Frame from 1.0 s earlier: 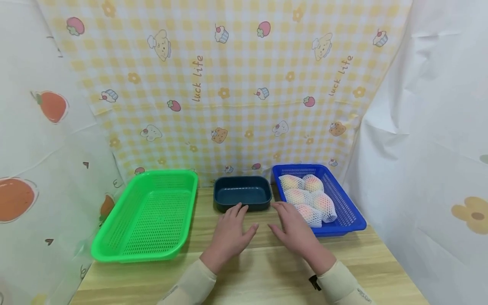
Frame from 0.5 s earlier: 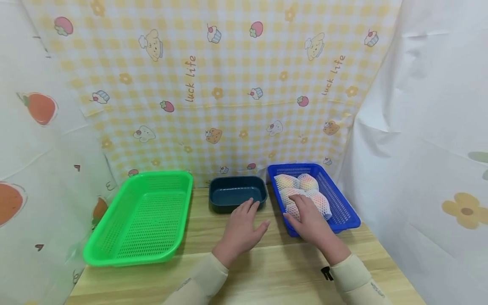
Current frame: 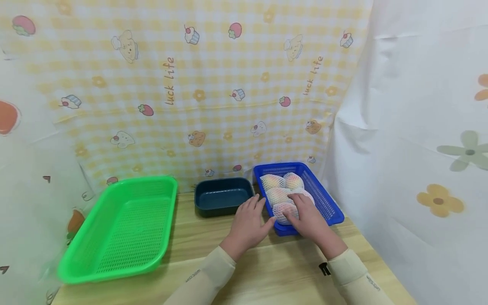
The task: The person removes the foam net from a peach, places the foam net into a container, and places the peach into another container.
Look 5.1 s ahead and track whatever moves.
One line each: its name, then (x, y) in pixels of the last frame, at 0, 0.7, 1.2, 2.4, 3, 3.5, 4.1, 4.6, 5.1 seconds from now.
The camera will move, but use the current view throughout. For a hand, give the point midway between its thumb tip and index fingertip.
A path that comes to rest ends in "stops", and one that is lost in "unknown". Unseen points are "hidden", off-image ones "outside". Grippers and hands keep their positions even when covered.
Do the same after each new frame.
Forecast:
pink and yellow peach: (284, 213) (284, 213) (284, 213) (284, 212) (284, 212) (284, 212) (284, 213) (287, 210) (291, 204)
white foam net sleeve: (285, 213) (285, 213) (285, 213) (284, 211) (284, 212) (284, 212) (284, 213) (287, 210) (290, 204)
left hand: (267, 209) (278, 211) (280, 214) stops

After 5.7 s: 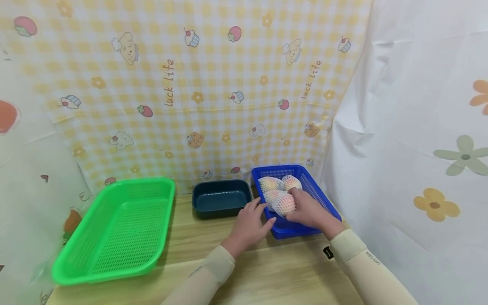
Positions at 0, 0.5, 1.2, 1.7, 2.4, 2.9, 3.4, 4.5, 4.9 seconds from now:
pink and yellow peach: (285, 204) (268, 206) (234, 215) (225, 221) (222, 240) (222, 239) (223, 237) stops
white foam net sleeve: (284, 204) (268, 206) (234, 215) (224, 221) (222, 240) (222, 239) (223, 237) stops
left hand: (268, 213) (236, 209) (212, 209) (208, 213) (208, 219) (209, 220) stops
right hand: (285, 206) (268, 208) (233, 218) (223, 224) (221, 240) (221, 239) (220, 237) (227, 232) (224, 234)

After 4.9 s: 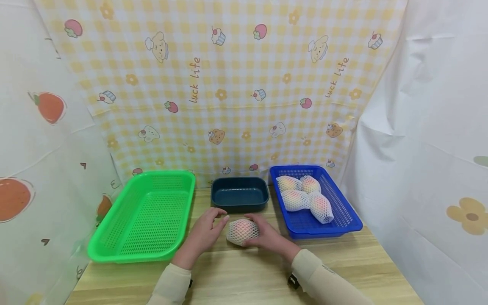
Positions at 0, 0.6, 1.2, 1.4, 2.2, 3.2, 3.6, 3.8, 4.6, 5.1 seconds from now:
pink and yellow peach: (242, 231) (242, 232) (242, 231) (243, 228) (249, 221) (248, 223) (245, 223) (244, 223) (240, 223) (238, 223)
white foam net sleeve: (242, 231) (242, 232) (242, 231) (243, 228) (248, 221) stops
left hand: (225, 217) (226, 218) (225, 218) (225, 218) (233, 223) stops

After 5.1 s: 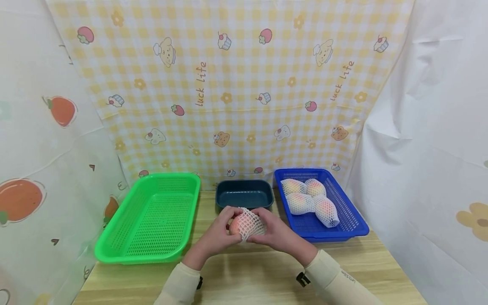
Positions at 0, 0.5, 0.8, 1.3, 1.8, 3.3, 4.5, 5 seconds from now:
pink and yellow peach: (242, 225) (239, 225) (238, 224) (237, 225) (234, 224) (229, 222) (227, 221) (225, 220)
white foam net sleeve: (250, 225) (250, 222) (250, 222) (251, 223) (250, 223) (240, 189) (246, 181) (249, 184)
left hand: (240, 227) (239, 225) (239, 225) (239, 225) (237, 224) (230, 220) (229, 219) (227, 219)
right hand: (244, 228) (246, 227) (248, 227) (250, 229) (249, 229) (244, 190) (250, 180) (253, 183)

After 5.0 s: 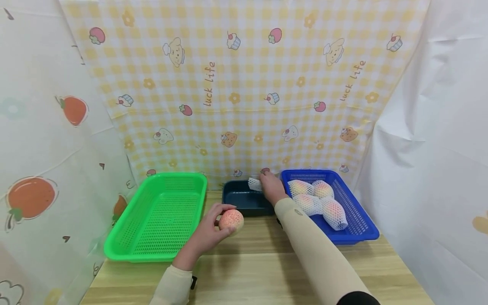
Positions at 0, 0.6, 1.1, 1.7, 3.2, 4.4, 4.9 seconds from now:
pink and yellow peach: (232, 221) (231, 220) (231, 221) (231, 221) (235, 220) (214, 205) (190, 188)
white foam net sleeve: (255, 185) (254, 197) (256, 198) (255, 199) (261, 199) stops
left hand: (234, 220) (233, 219) (232, 219) (233, 218) (236, 219) (213, 203) (189, 184)
right hand: (260, 184) (255, 201) (257, 199) (256, 198) (258, 229) (256, 244) (258, 246)

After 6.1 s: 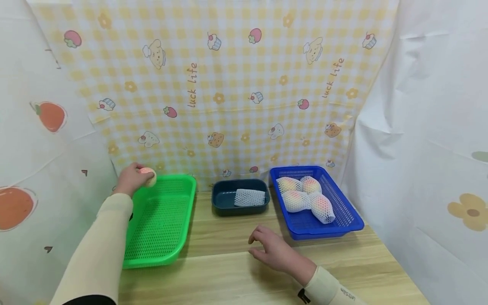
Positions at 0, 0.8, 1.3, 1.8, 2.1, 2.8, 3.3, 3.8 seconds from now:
pink and yellow peach: (147, 176) (153, 193) (153, 195) stops
left hand: (144, 170) (149, 187) (149, 189) (148, 189) (147, 188) (153, 180) (188, 184) (229, 218)

